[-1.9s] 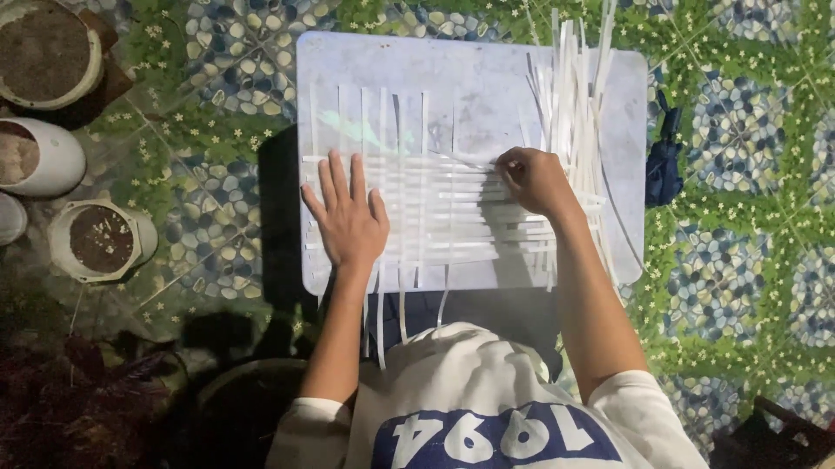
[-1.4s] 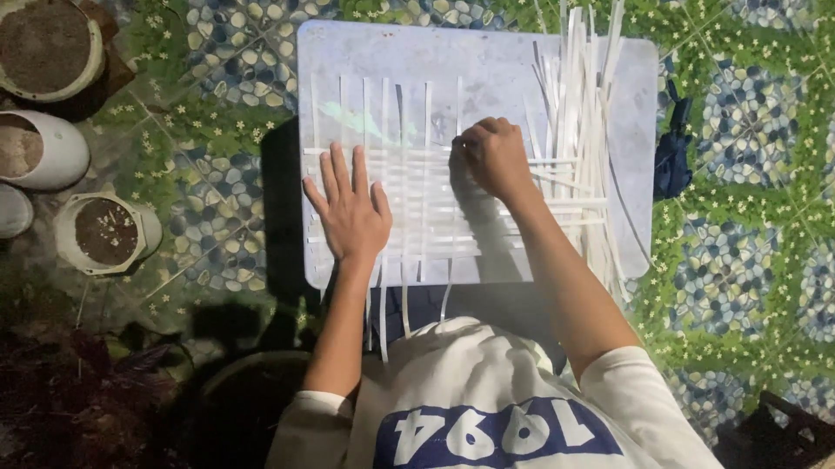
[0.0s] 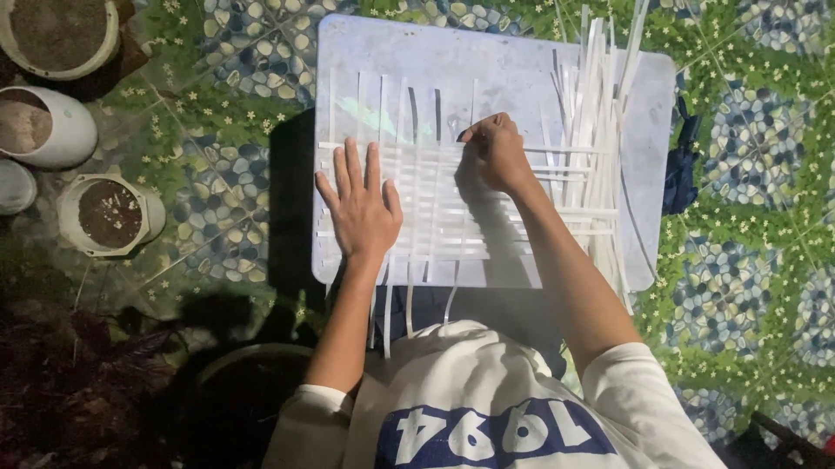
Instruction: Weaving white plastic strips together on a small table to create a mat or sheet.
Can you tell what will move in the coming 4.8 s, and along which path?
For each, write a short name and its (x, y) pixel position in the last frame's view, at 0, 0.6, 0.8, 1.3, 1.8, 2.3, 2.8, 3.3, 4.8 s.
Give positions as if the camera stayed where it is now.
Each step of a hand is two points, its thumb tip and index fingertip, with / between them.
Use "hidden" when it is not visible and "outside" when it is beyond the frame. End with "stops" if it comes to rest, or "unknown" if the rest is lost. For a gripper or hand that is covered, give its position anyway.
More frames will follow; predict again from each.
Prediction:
right hand: (481, 154)/(467, 143) (442, 140)/(437, 137) (436, 138)/(433, 139) (426, 130)/(425, 135) (429, 121)/(429, 123) (429, 115)/(431, 121) (414, 124)/(417, 128) (413, 134)/(423, 123) (414, 136)/(403, 112)

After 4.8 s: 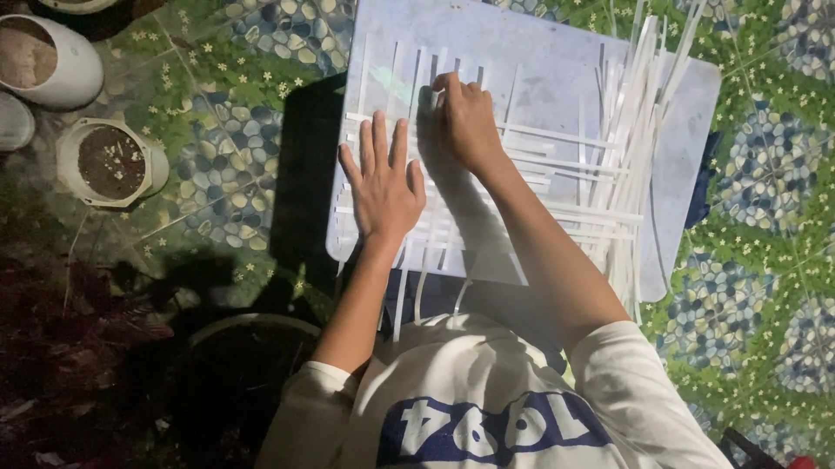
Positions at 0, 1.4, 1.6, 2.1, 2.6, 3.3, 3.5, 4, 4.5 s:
white plastic strip: (480, 126) (468, 111) (466, 112) (465, 115) (465, 115) (465, 110) stops
left hand: (415, 165)/(398, 118) (415, 170)/(395, 136) (416, 165)/(395, 132) (416, 163)/(397, 130) (417, 162)/(397, 121) (417, 161)/(396, 126) (416, 162)/(396, 131) (416, 169)/(396, 149) (418, 176)/(394, 158)
right hand: (444, 115)/(438, 87) (412, 106)/(403, 88) (407, 99)/(404, 78) (405, 60)/(398, 31) (414, 93)/(401, 33) (416, 86)/(415, 78) (410, 102)/(414, 80) (402, 99)/(389, 81) (403, 113)/(392, 83)

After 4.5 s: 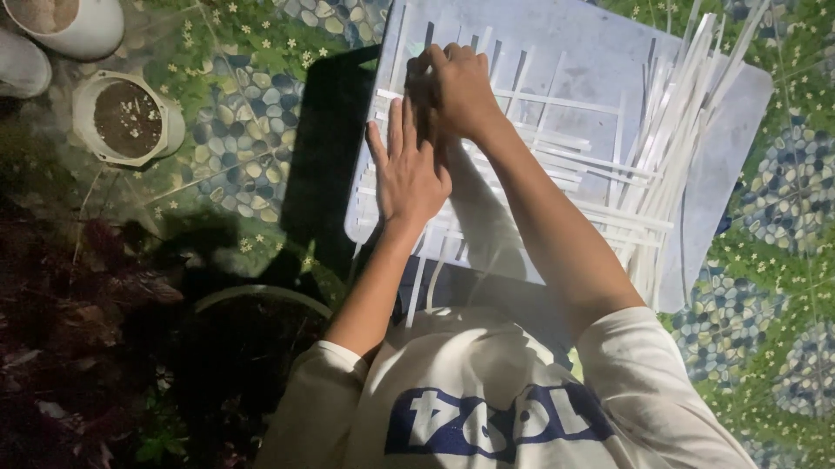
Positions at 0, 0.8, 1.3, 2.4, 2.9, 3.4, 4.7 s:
white plastic strip: (500, 95) (491, 88) (486, 84) (487, 100) (486, 104) (501, 99) (501, 99)
woven mat of white plastic strips: (466, 169) (466, 169) (466, 169) (466, 169) (466, 169) (466, 169) (467, 149)
left hand: (442, 163)/(418, 142) (437, 159)/(411, 119) (441, 153)/(411, 129) (437, 157)/(409, 124) (434, 159)/(413, 120) (441, 152)/(424, 100) (384, 128)/(387, 90)
right hand: (432, 96)/(426, 63) (401, 72)/(406, 65) (396, 75)/(394, 60) (405, 72)/(413, 73) (404, 78)/(412, 74) (441, 158)/(440, 131) (382, 245)/(360, 220)

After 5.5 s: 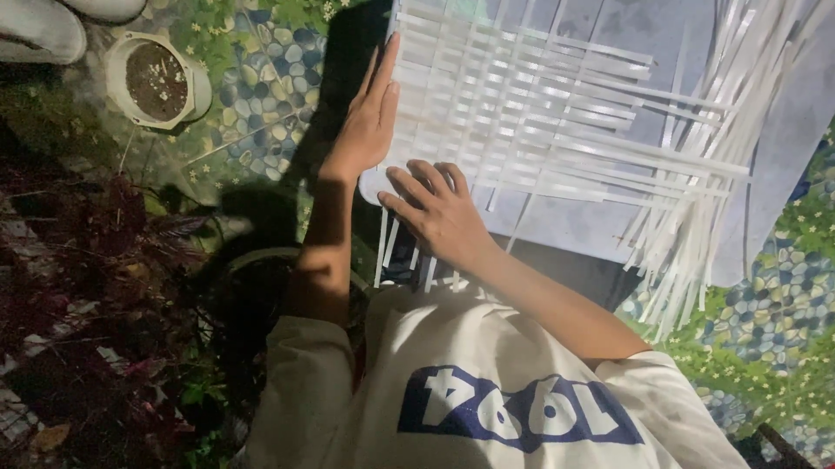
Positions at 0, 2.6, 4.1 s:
left hand: (396, 88)/(396, 41) (397, 87)/(400, 43) (372, 79)/(392, 37)
right hand: (405, 216)/(383, 191) (446, 39)/(421, 11) (405, 106)/(399, 100)

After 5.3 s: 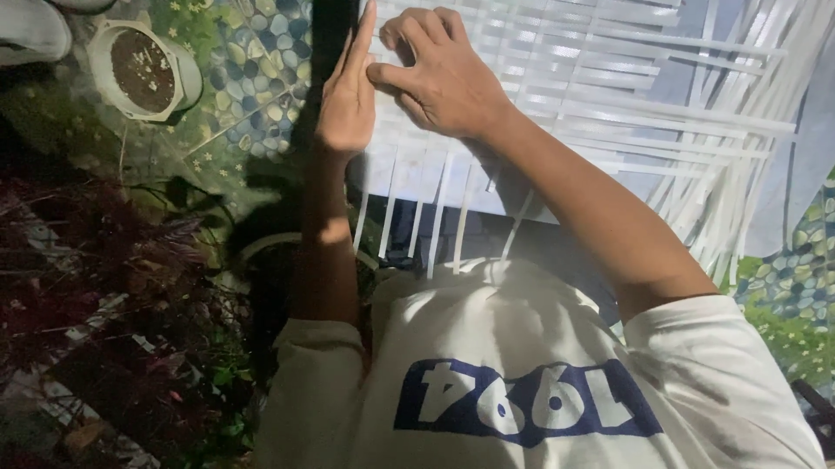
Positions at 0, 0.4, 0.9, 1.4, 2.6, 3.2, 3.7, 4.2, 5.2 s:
right hand: (401, 83)/(382, 71) (381, 98)/(382, 90) (393, 166)/(371, 147) (391, 161)/(374, 142) (403, 64)/(387, 30) (401, 59)/(390, 16) (408, 85)/outside (407, 82)/outside (406, 117)/outside

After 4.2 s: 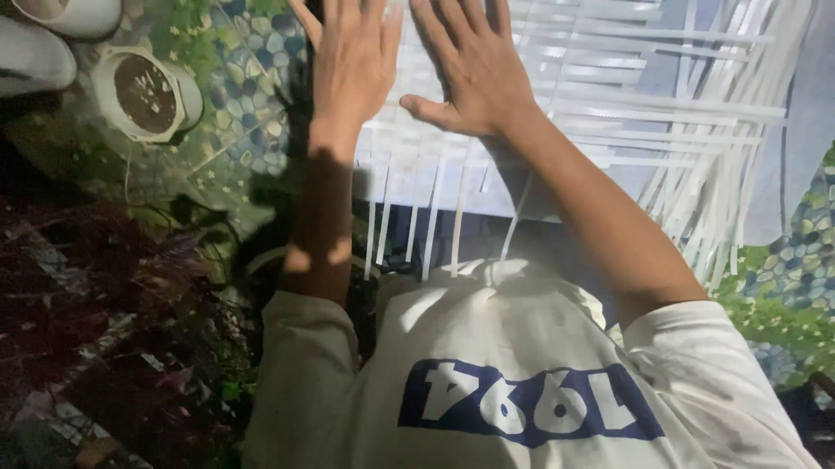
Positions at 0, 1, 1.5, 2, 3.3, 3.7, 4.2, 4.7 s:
right hand: (399, 97)/outside (400, 131)/(416, 2) (395, 127)/(410, 14) (395, 123)/(408, 23) (399, 116)/(408, 23) (398, 112)/(405, 19) (398, 114)/(405, 20) (366, 129)/outside

